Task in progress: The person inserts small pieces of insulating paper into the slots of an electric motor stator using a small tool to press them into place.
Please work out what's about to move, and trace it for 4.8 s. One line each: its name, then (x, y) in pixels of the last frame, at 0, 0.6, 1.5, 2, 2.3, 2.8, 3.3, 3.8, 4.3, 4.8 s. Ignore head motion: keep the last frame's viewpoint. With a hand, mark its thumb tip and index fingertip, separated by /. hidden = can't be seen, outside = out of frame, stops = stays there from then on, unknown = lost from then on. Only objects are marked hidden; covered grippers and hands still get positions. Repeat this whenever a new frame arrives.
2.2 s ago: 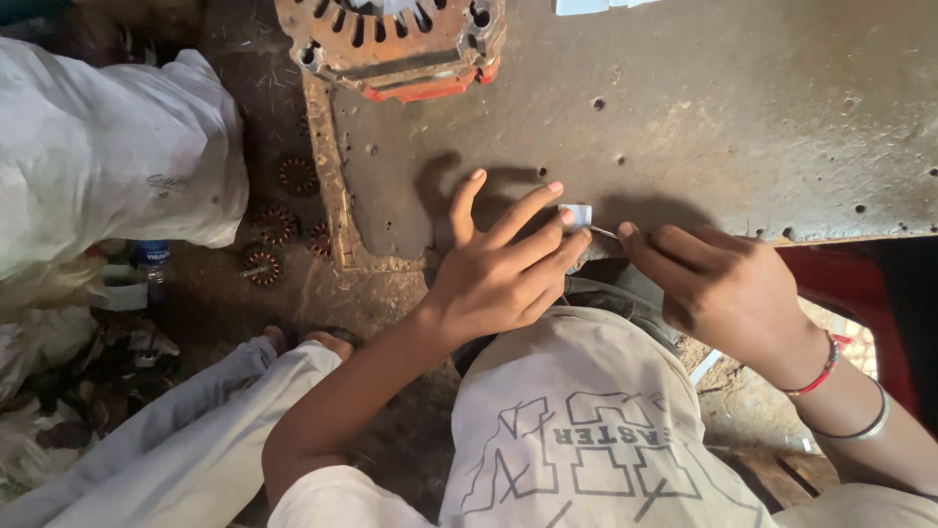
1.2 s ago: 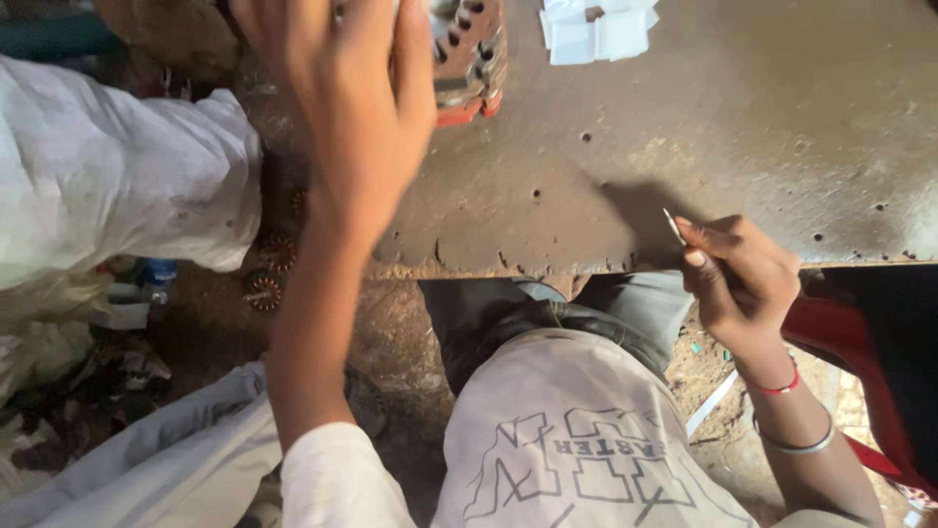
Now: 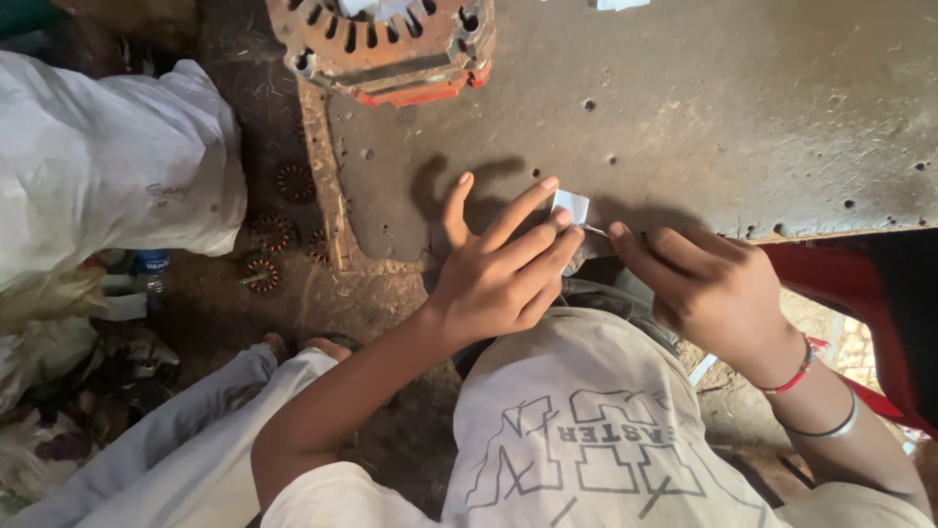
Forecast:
small thin metal tool: (598, 230) (595, 229) (592, 227) (599, 237) (681, 195) (694, 196) (682, 202) (606, 209) (605, 200) (614, 261)
small white insulating paper piece: outside outside outside outside outside outside (545, 142) (572, 200) (567, 187) (568, 202)
left hand: (556, 265)/(574, 234) (565, 236)/(573, 215) (549, 268)/(564, 244) (559, 257)/(568, 224) (415, 69)/(427, 30) (574, 104)/(580, 15) (554, 208)/(553, 150) (564, 257)/(581, 214) (569, 241)/(581, 188) (555, 226)/(567, 206)
right hand: (667, 274)/(614, 223) (643, 285)/(600, 260) (657, 277)/(609, 227) (681, 266)/(624, 238) (695, 215)/(687, 196) (703, 216)/(696, 196) (691, 220)/(688, 203) (670, 256)/(623, 211) (653, 253)/(619, 201) (680, 297)/(636, 253)

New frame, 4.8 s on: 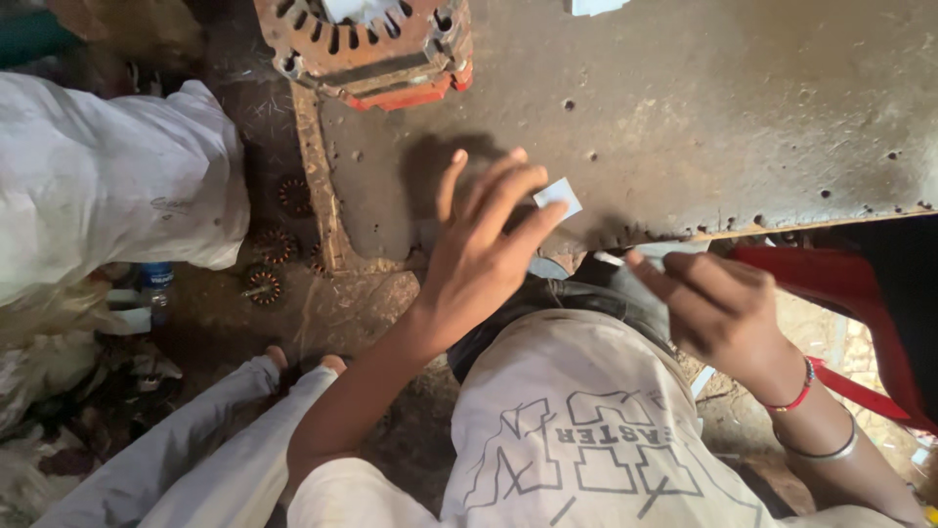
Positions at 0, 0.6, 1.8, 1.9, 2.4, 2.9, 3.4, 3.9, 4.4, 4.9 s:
small thin metal tool: (610, 260) (595, 235) (594, 215) (592, 214) (606, 240) (680, 199) (676, 210) (669, 214) (673, 213) (619, 214)
small white insulating paper piece: (558, 199) (574, 207) (568, 218) (568, 217) (571, 246) hidden hidden hidden hidden hidden
small white insulating paper piece: hidden hidden hidden hidden hidden outside (527, 4) (580, 175) (573, 185) (567, 194)
left hand: (550, 227)/(561, 207) (549, 266)/(568, 236) (564, 240)/(571, 217) (571, 242)/(571, 215) (572, 261)/(580, 242) outside (573, 96)/(560, 13) (567, 261)/(569, 210) (568, 256)/(596, 223) (586, 236)/(580, 203)
right hand: (676, 294)/(630, 251) (663, 269)/(610, 225) (677, 257)/(613, 214) (675, 255)/(610, 213) (697, 265)/(626, 244) (696, 208)/(689, 193) (692, 219)/(684, 203) (683, 222)/(678, 205) (687, 223)/(681, 206) (671, 238)/(637, 210)

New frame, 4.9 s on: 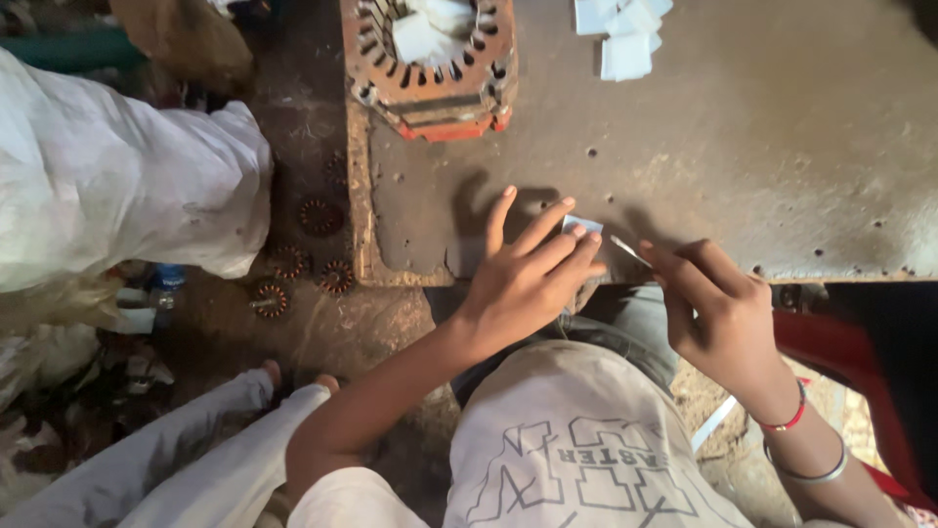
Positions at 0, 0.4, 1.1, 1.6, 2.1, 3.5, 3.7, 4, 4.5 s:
small thin metal tool: (629, 251) (606, 251) (607, 248) (608, 246) (611, 254) (693, 232) (693, 236) (698, 233) (694, 242)
small white insulating paper piece: (582, 229) (582, 234) (564, 237) (577, 245) (581, 243) hidden hidden hidden hidden
left hand: (596, 269)/(594, 238) (578, 278)/(587, 251) (583, 263)/(582, 236) (571, 285)/(589, 256) (569, 285)/(577, 269) (378, 34)/(394, 27) (440, 36)/(465, 5) (615, 100)/(635, 43) (590, 268)/(594, 216)
right hand: (676, 278)/(647, 248) (670, 295)/(619, 250) (645, 307)/(600, 285) (666, 281)/(625, 245) (677, 302)/(631, 249) (701, 247)/(696, 229) stops

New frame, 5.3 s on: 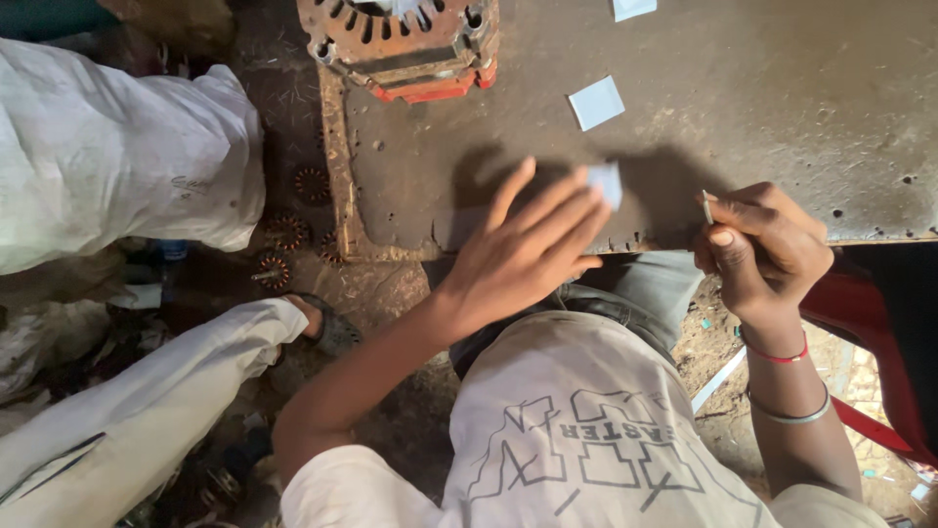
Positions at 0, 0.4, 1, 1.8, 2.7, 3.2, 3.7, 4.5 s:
small thin metal tool: (708, 208) (680, 199) (610, 205) (633, 233) (608, 202) (645, 218) (698, 207) (610, 190)
small white insulating paper piece: (604, 185) (581, 213) (583, 199) (574, 196) (578, 206) hidden hidden hidden
small white insulating paper piece: (595, 103) (595, 103) (595, 103) (595, 103) (595, 103) (595, 103) (595, 103) (586, 200)
left hand: (587, 268)/(595, 212) (567, 217)/(589, 189) (575, 247)/(586, 219) (559, 224)/(574, 200) (562, 244)/(584, 217) (561, 241)/(572, 232) unknown
right hand: (709, 221)/(704, 205) (688, 217)/(681, 200) (669, 265)/(623, 205) (695, 268)/(650, 232) (665, 253)/(623, 205) (693, 237)/(662, 212) (708, 218)/(702, 197) (679, 237)/(629, 190)

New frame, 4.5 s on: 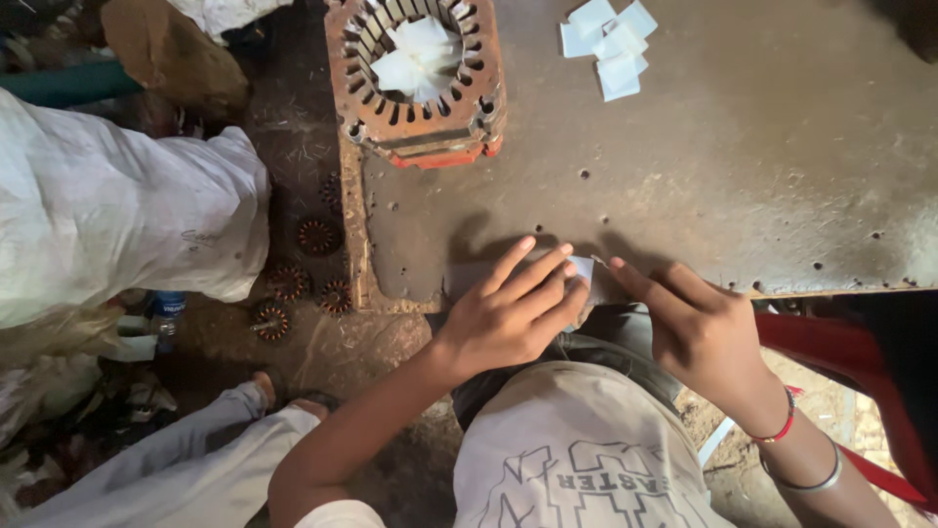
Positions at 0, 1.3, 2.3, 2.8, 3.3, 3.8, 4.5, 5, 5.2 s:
small thin metal tool: (601, 261) (598, 343) (585, 275) (658, 263) (681, 263) (681, 273) (665, 277) (597, 275) (598, 277)
small white insulating paper piece: (579, 271) (554, 264) (561, 273) hidden hidden hidden hidden hidden hidden
small white insulating paper piece: (619, 79) (619, 79) (619, 79) (619, 79) (619, 79) (617, 105) (565, 261) (572, 262) (564, 259)
left hand: (566, 307)/(580, 282) (546, 285)/(556, 269) (560, 309)/(568, 272) (535, 257)/(539, 248) unknown
right hand: (667, 306)/(618, 263) (662, 365)/(609, 335) (642, 322)/(598, 277) (682, 287)/(664, 261) (693, 276)/(687, 255) (690, 283)/(681, 264) (679, 285)/(668, 269) (658, 324)/(609, 275) (648, 318)/(609, 275)

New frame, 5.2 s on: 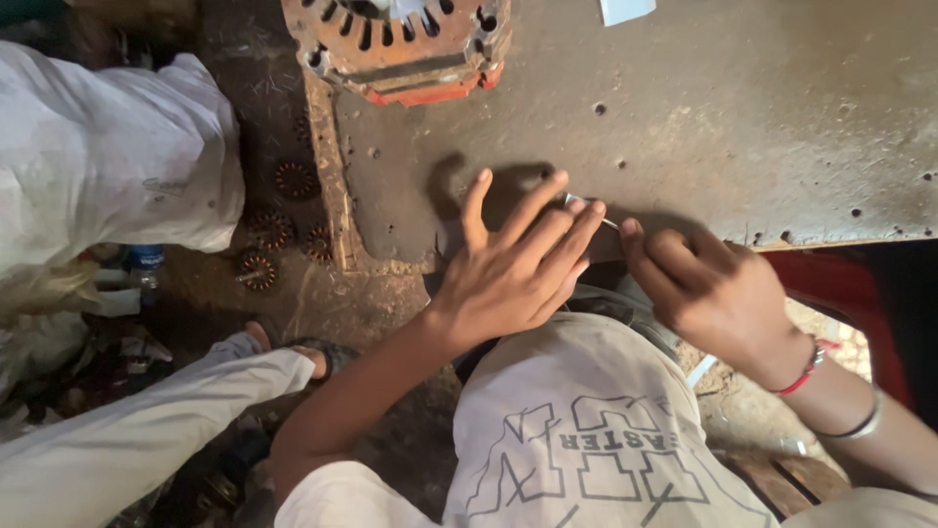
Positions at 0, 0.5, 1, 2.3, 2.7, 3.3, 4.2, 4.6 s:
small thin metal tool: (611, 223) (611, 225) (610, 228) (683, 209) (690, 213) (702, 235) (603, 248) (668, 258)
small white insulating paper piece: (576, 202) (570, 211) (580, 227) hidden hidden hidden hidden hidden
small white insulating paper piece: (627, 9) (627, 9) (627, 9) (627, 9) (627, 9) (599, 183) (578, 217) (578, 210)
left hand: (582, 260)/(595, 209) (566, 245)/(573, 230) (574, 258)/(581, 239) (425, 33)/(434, 19) outside (605, 243)/(603, 186) (584, 248)/(591, 219) (560, 231)/(572, 210)
right hand: (664, 268)/(625, 221) (643, 310)/(604, 288) (672, 266)/(627, 231) (703, 231)/(697, 212) (708, 231)/(699, 212) (707, 239)/(704, 223) (679, 281)/(619, 244) (722, 285)/(682, 261)

